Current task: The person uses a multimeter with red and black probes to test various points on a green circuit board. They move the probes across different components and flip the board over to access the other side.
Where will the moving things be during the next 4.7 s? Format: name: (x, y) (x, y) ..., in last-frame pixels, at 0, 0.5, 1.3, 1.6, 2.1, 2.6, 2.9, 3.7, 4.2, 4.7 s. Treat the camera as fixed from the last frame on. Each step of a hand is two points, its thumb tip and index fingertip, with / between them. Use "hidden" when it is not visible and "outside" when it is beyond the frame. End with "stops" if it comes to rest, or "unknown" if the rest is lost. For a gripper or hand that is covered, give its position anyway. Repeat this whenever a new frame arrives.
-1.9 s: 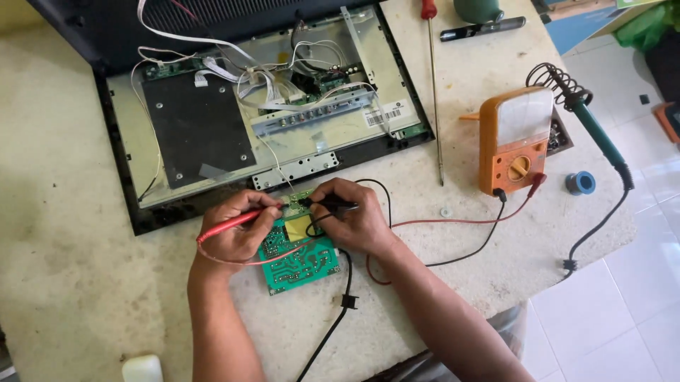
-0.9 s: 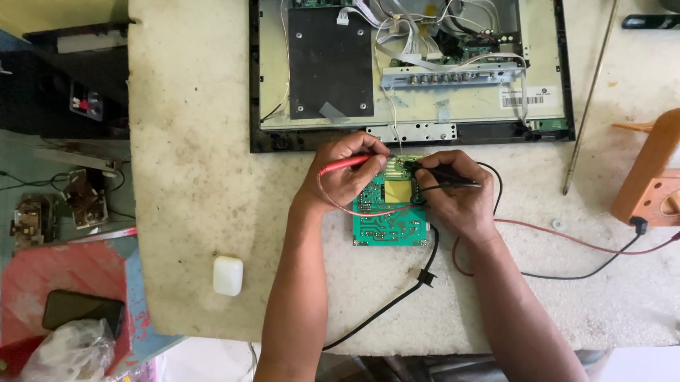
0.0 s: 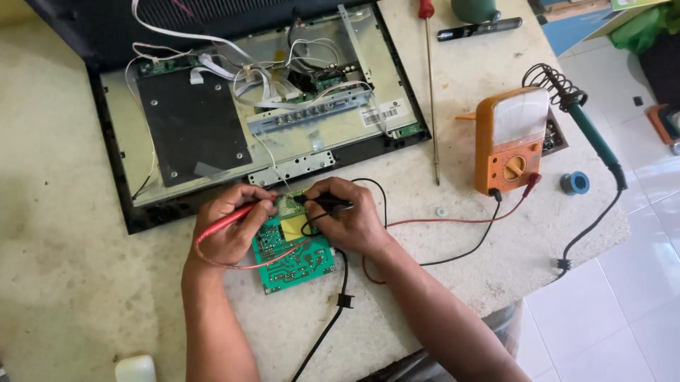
green circuit board: (290, 242) (290, 242) (290, 242) (290, 242) (290, 242) (290, 242) (286, 238) (290, 216) (286, 219) (285, 219)
red multimeter probe: (227, 220) (229, 218) (229, 218) (226, 218) (225, 217) (198, 237) (223, 239) (232, 227) (237, 226) (238, 224)
black multimeter probe: (326, 202) (332, 199) (330, 197) (329, 196) (324, 198) (363, 196) (348, 205) (345, 200) (360, 209) (391, 257)
left hand: (272, 203)/(274, 199) (269, 200)/(271, 195) (265, 208)/(265, 202) (265, 203)/(269, 198) (269, 202)/(268, 197) (225, 208)/(239, 212) (226, 205)/(226, 214) (248, 194)/(240, 187) (257, 197)/(245, 180) (251, 197)/(245, 184)
right hand: (307, 207)/(310, 197) (312, 200)/(312, 196) (308, 199)/(308, 192) (311, 201)/(310, 194) (307, 203)/(308, 194) (345, 185)/(330, 185) (309, 209)/(319, 199) (309, 189)/(325, 190) (329, 198)/(333, 189) (347, 259)/(358, 263)

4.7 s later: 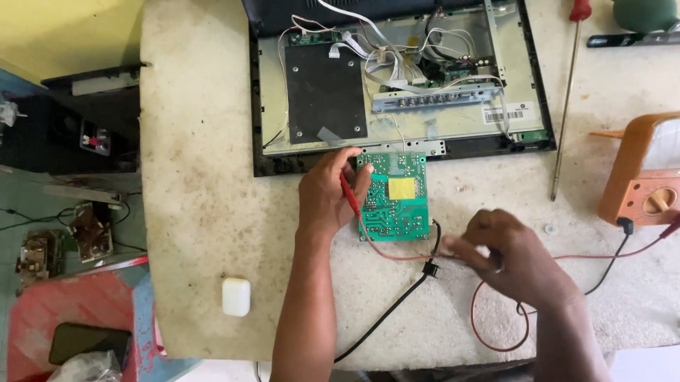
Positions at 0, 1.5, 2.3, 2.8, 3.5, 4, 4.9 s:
green circuit board: (393, 196) (409, 195) (397, 194) stops
red multimeter probe: (348, 191) (366, 200) (373, 174) (362, 169) (357, 172) stops
black multimeter probe: (495, 258) (491, 167) (467, 173) (462, 172) (456, 172) (456, 173) (449, 177)
left hand: (368, 168)/(362, 156) (387, 191)/(384, 182) (402, 163)/(398, 150) (396, 154)/(397, 154) (392, 156)/(391, 159) (394, 156)/(393, 159) (393, 152)/(392, 152)
right hand: (448, 248)/(454, 256) (455, 160)/(461, 155) (436, 166)/(443, 163) (432, 164)/(438, 161) (429, 165)/(435, 162) (430, 166)/(436, 163) (421, 173)/(432, 170)

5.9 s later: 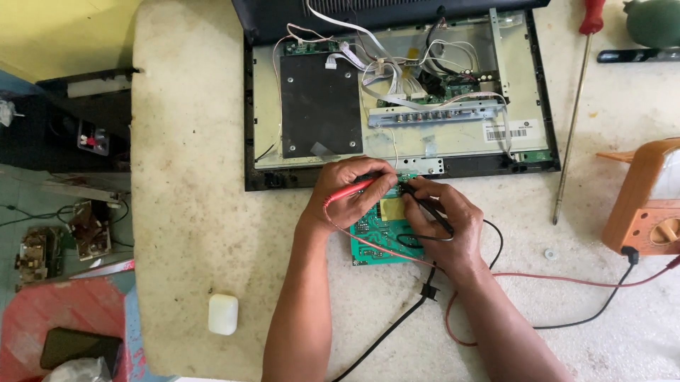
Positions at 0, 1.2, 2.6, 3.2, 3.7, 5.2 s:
red multimeter probe: (351, 190) (355, 186) (344, 196) (341, 197) (338, 198) (352, 194)
black multimeter probe: (430, 208) (428, 207) (447, 206) (447, 206) (443, 205) (429, 213)
left hand: (394, 179)/(395, 177) (398, 178)/(398, 172) (383, 189)/(381, 186) (382, 187)/(380, 183) (382, 189)/(379, 186) (400, 184)/(400, 182)
right hand: (406, 195)/(417, 196) (407, 196)/(415, 197) (423, 195)/(431, 193) (424, 195)/(431, 195) (419, 196)/(429, 194) (404, 206)/(415, 203)

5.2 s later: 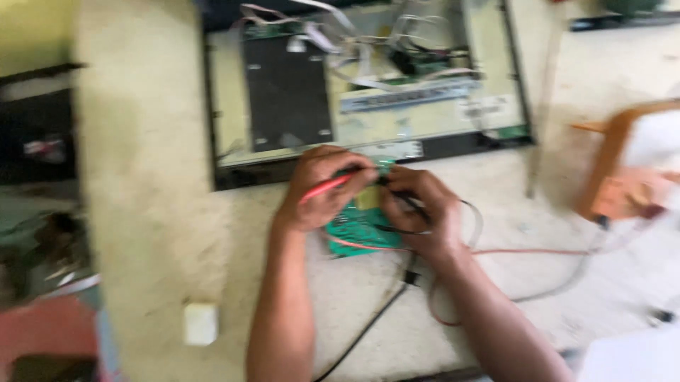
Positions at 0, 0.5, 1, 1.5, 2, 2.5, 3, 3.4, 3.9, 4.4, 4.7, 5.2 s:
red multimeter probe: (327, 186) (328, 187) (317, 195) (324, 196) (323, 195) (320, 198) (316, 190) (325, 189) (329, 190) stops
black multimeter probe: (408, 199) (407, 201) (452, 177) (449, 181) (443, 182) (438, 184) (439, 187) (422, 201) (417, 203) stops
left hand: (376, 172)/(375, 169) (374, 177)/(374, 169) (358, 179)/(354, 173) (369, 188)/(365, 180) (366, 185)/(364, 177) (366, 185)/(364, 177) (364, 177)/(361, 169) (371, 174)/(369, 170) (377, 177)/(373, 173) (380, 181)/(376, 174) (383, 180)/(379, 174) (379, 185)/(379, 175)
right hand: (382, 194)/(393, 190) (384, 190)/(393, 191) (420, 174)/(430, 169) (410, 176)/(418, 173) (407, 177)/(414, 174) (400, 182)/(409, 176) (400, 181)/(412, 177) (395, 192)/(406, 189) (392, 189)/(403, 191) (391, 192)/(397, 192) (392, 194)/(397, 193) (399, 196)/(399, 195)

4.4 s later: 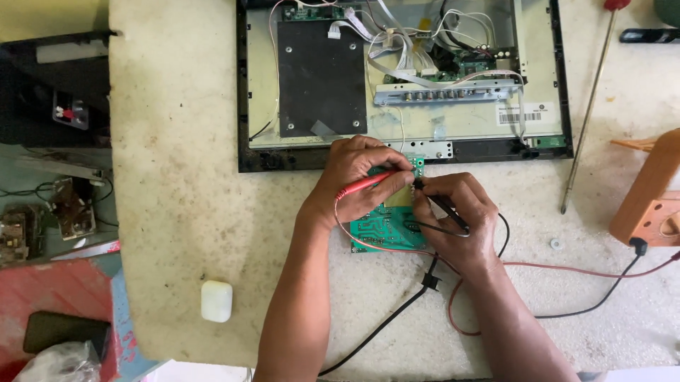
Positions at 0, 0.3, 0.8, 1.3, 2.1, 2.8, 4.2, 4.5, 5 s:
red multimeter probe: (365, 183) (369, 183) (363, 185) (352, 186) (352, 185) (344, 183) (370, 184) (368, 184) (365, 185)
black multimeter probe: (443, 206) (444, 206) (446, 204) (474, 193) (474, 191) (467, 194) (442, 215) stops
left hand: (414, 178)/(410, 171) (417, 178)/(413, 171) (409, 183)/(411, 172) (401, 183)/(397, 175) (399, 186)/(395, 180) (390, 184)/(389, 176) (418, 181)/(412, 175) (421, 181)/(415, 176) (416, 184)/(411, 176)
right hand: (421, 191)/(429, 192) (422, 193)/(429, 193) (431, 196)/(431, 195) (445, 184)/(446, 181) (436, 182)/(445, 181) (432, 187)/(437, 180) (422, 200)/(428, 199) stops

